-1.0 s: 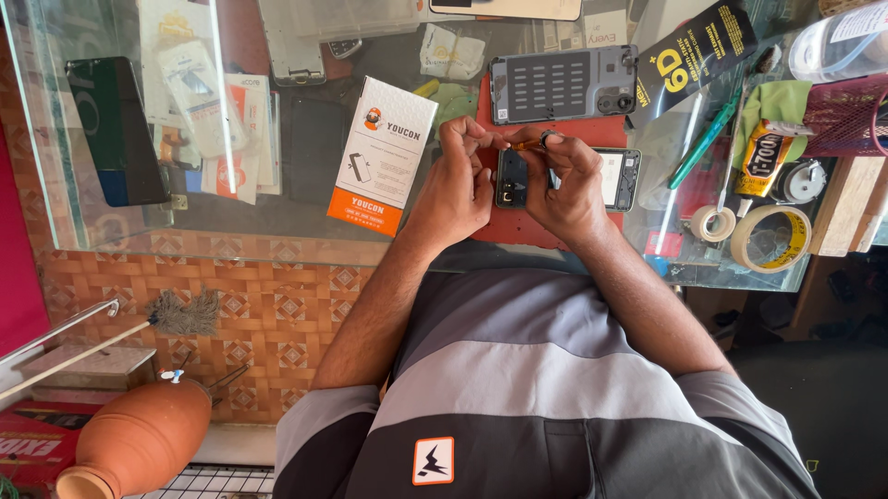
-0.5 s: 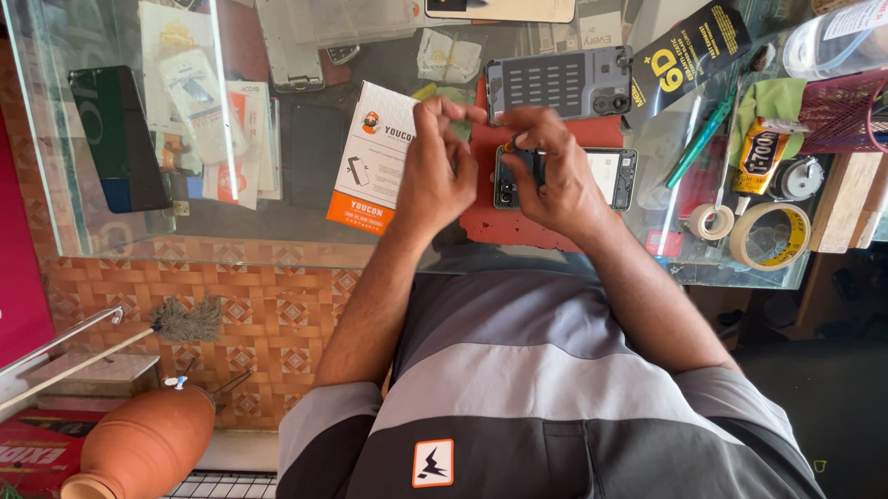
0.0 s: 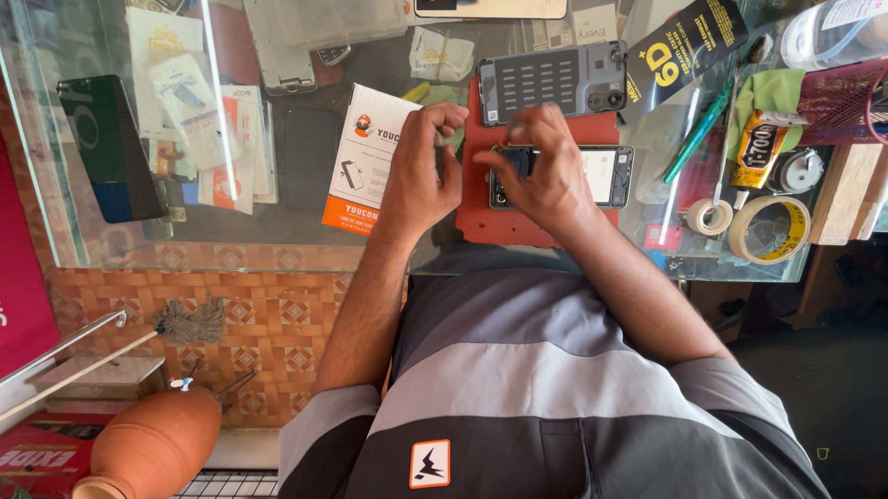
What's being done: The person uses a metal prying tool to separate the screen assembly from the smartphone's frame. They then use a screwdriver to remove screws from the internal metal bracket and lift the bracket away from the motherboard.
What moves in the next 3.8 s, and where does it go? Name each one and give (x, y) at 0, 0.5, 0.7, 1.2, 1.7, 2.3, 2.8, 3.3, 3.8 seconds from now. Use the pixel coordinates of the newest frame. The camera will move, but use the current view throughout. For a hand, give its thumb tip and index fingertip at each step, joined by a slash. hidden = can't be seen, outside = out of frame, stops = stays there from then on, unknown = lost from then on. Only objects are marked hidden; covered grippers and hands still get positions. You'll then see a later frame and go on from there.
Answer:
orange precision screwdriver: (508, 137) (509, 144) (512, 143) (509, 144) (687, 138) (736, 180) (691, 183) (650, 186) (637, 230)
opened smartphone with white battery label: (562, 177) (562, 177) (562, 177) (562, 177) (562, 177) (562, 177) (565, 173) (548, 178) (544, 174)
left hand: (449, 152)/(459, 118) (450, 164)/(458, 134) (442, 148)/(452, 123) (460, 107)/(472, 87) (520, 114)/(520, 104) (529, 109)/(526, 110) (555, 177)/(552, 161) (521, 191)/(508, 175) (561, 211)/(538, 191)
right hand: (489, 151)/(525, 130) (489, 149)/(526, 132) (495, 148)/(526, 135) (497, 153)/(526, 135) (646, 135)/(737, 145) (700, 173)/(784, 192) (665, 185)/(740, 186) (624, 192)/(688, 173) (612, 227)/(688, 240)

